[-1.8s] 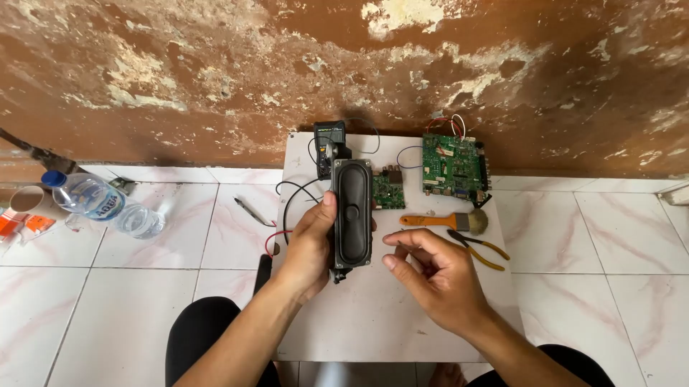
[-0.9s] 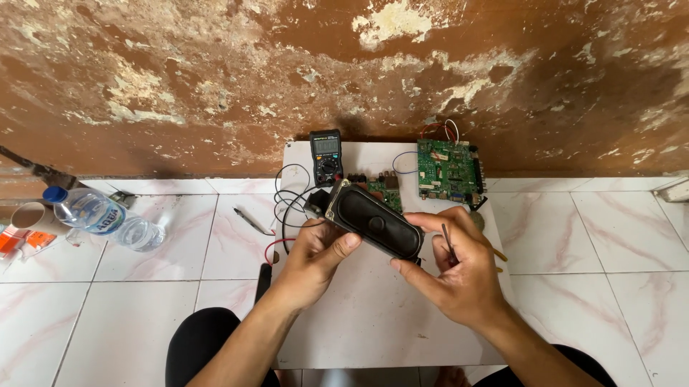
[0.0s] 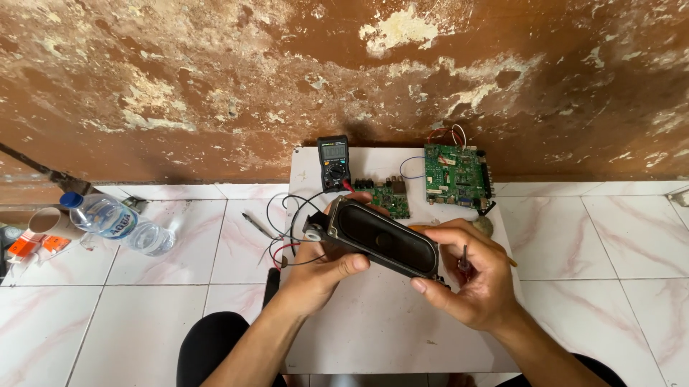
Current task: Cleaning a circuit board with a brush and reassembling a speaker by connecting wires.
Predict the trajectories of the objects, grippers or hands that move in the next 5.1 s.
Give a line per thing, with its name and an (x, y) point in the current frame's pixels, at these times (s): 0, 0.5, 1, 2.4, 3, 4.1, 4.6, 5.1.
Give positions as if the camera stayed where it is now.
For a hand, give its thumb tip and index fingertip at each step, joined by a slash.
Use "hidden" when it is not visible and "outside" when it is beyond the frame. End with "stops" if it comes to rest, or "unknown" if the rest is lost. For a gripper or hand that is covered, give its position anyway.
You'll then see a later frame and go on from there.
black oblong speaker with wires: (382, 240) (380, 237) (377, 233) (338, 236) (341, 237) (347, 243) (360, 252) (357, 227)
red-handled screwdriver: (464, 259) (462, 261) (454, 258) (378, 277) (378, 277) (402, 299) (396, 293) (427, 266)
left hand: (370, 265)/(366, 197) (370, 256)/(370, 209) (363, 247)/(365, 233) (314, 205)/(357, 204) (319, 207)/(359, 206) (326, 210)/(368, 211) (352, 220)/(383, 244) (340, 193)/(373, 198)
right hand: (420, 285)/(423, 239) (420, 279)/(421, 240) (410, 280)/(412, 237) (388, 281)/(368, 261) (389, 284)/(369, 264) (388, 296)/(383, 271) (394, 294)/(375, 251) (418, 276)/(411, 235)

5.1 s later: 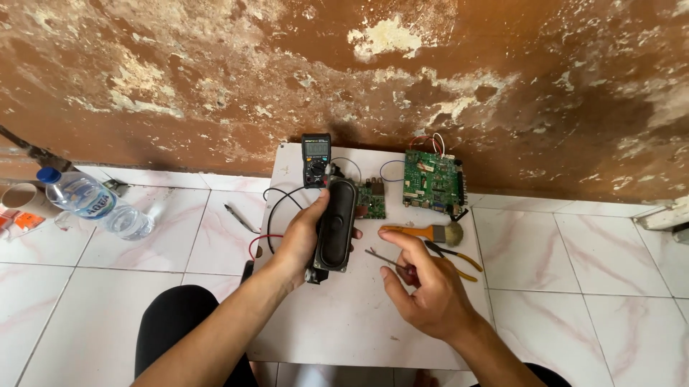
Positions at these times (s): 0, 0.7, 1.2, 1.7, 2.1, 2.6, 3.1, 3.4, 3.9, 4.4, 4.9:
black oblong speaker with wires: (335, 225) (337, 218) (339, 211) (345, 209) (347, 215) (314, 211) (320, 224) (324, 228) (324, 232) (329, 246) (333, 248)
red-handled screwdriver: (396, 266) (398, 219) (372, 224) (384, 228) (377, 231) (365, 245) (350, 257) (348, 258) (344, 268) (368, 227) (367, 227)
left hand: (320, 191)/(353, 198) (339, 219)/(347, 198) (331, 198)/(343, 181) (324, 195)/(368, 207) (333, 206)/(356, 205) (290, 195)/(325, 205) (303, 210)/(329, 207) (311, 217)/(334, 212) (313, 220)/(334, 216) (321, 235)/(337, 229) (325, 236)/(341, 233)
right hand: (387, 274)/(383, 235) (393, 234)/(383, 238) (365, 232)/(373, 259) (373, 235)/(370, 251) (376, 239)/(376, 263) (377, 256)/(364, 244) (378, 267)/(360, 254) (376, 268)/(359, 255) (372, 279)/(355, 268) (396, 244)/(381, 226) (392, 244)/(379, 227)

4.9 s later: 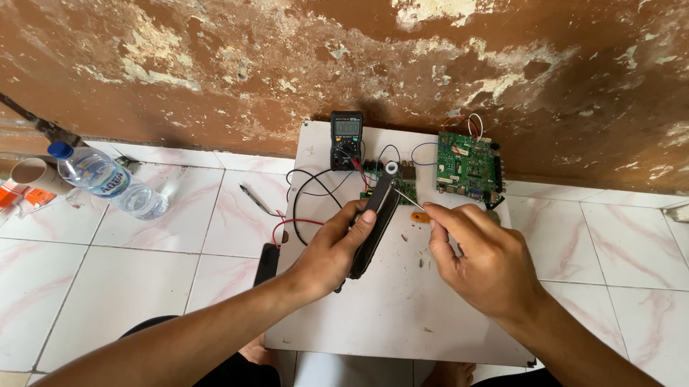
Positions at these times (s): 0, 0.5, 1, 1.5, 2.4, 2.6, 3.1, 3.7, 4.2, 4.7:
black oblong speaker with wires: (371, 226) (368, 219) (364, 210) (355, 198) (353, 192) (352, 194) (350, 195) (358, 197) (361, 199) (361, 202)
red-handled screwdriver: (416, 204) hidden hidden (446, 243) (422, 288) (399, 284) stops
orange-handled paintbrush: (424, 218) (424, 218) (424, 218) (424, 218) (424, 218) (453, 217) (455, 201) (428, 205) (386, 263) (406, 217)
left hand: (366, 213)/(378, 210) (360, 202)/(378, 203) (353, 194)/(373, 194) (339, 175)/(363, 183) (332, 164)/(363, 188) (332, 164)/(363, 188) (332, 166)/(361, 188) (347, 174)/(366, 185) (347, 180)/(362, 179) (356, 178)/(368, 185)
right hand: (441, 223)/(429, 204) (412, 268)/(394, 252) (417, 281)/(392, 271) (434, 232)/(424, 229) (401, 268)/(402, 267) (445, 222)/(440, 217) (450, 207)/(452, 182) (435, 205)/(435, 202) (398, 272)/(392, 267) (413, 213)/(405, 214)

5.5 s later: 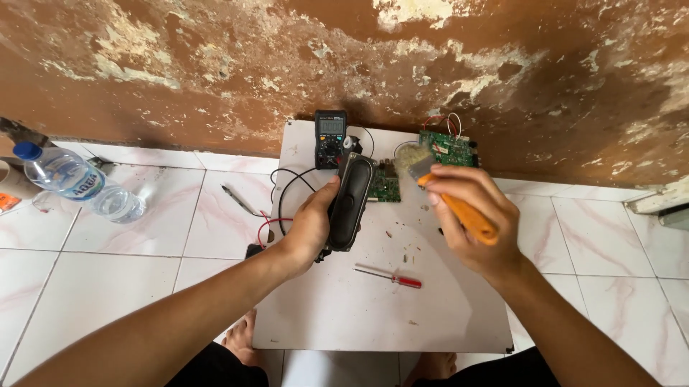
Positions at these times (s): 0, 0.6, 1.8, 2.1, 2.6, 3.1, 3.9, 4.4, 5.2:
black oblong speaker with wires: (349, 202) (348, 196) (361, 211) (354, 204) (354, 219) (341, 215) (350, 214) (343, 228) (344, 229)
orange-handled paintbrush: (444, 193) (415, 244) (425, 226) (414, 243) (437, 224) (443, 224) (440, 254) (448, 257) (448, 257)
left hand: (336, 178)/(353, 203) (331, 177)/(350, 183) (365, 200)/(371, 184) (359, 192)/(361, 184) (371, 216)/(354, 191) (359, 221)/(345, 183) (358, 232)/(353, 187) (352, 243)/(352, 199) (360, 243)/(361, 202)
right hand: (437, 189)/(430, 187) (405, 251)/(403, 238) (395, 223)/(397, 213) (385, 244)/(378, 230) (414, 216)/(408, 204) (439, 226)/(428, 231) (430, 243)/(428, 229) (418, 192)/(409, 193) (439, 178)/(420, 218)

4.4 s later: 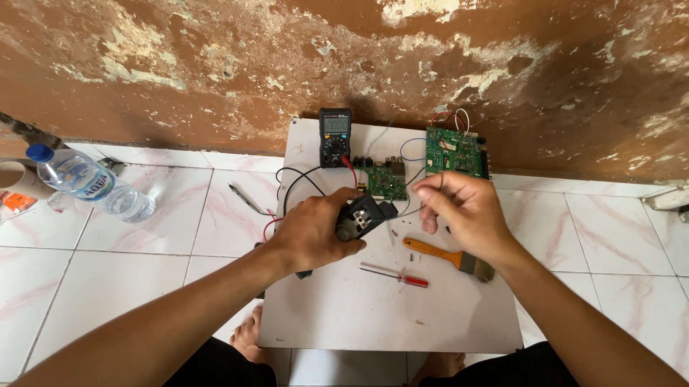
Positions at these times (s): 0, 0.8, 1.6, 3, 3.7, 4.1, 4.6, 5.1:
black oblong speaker with wires: (347, 228) (347, 229) (335, 236) (347, 247) (341, 237) (337, 237) (336, 233) (337, 231)
left hand: (355, 244)/(356, 199) (364, 244)/(365, 202) (351, 254)/(354, 216) (367, 202)/(368, 214) (352, 180)/(368, 204) (353, 178)/(365, 206) (359, 188)/(360, 204) (341, 167)/(362, 200)
right hand: (423, 192)/(414, 193) (444, 177)/(425, 218) (444, 212)/(432, 212) (436, 176)/(423, 176) (453, 168)/(437, 171) (451, 171)/(436, 171) (450, 169)/(440, 162) (457, 167)/(450, 154)

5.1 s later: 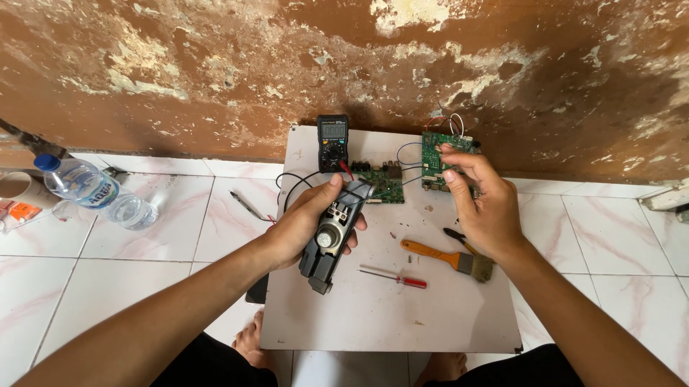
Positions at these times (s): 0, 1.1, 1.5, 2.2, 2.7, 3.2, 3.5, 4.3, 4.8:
black oblong speaker with wires: (333, 234) (325, 235) (322, 233) (326, 237) (328, 245) (329, 244) (329, 245) (328, 241) (321, 247)
left hand: (336, 173)/(357, 204) (349, 183)/(346, 209) (346, 181)/(344, 207) (352, 184)/(349, 212) (358, 195)/(353, 221) (360, 197)/(356, 223) (359, 196)/(357, 223) (362, 195)/(355, 219) (361, 203)/(350, 227)
right hand: (448, 170)/(441, 158) (435, 182)/(425, 167) (441, 179)/(430, 165) (403, 213)/(381, 220) (421, 180)/(411, 180) (427, 182)/(403, 169) (410, 199)/(398, 189) (429, 178)/(425, 185) (475, 164)/(472, 168)

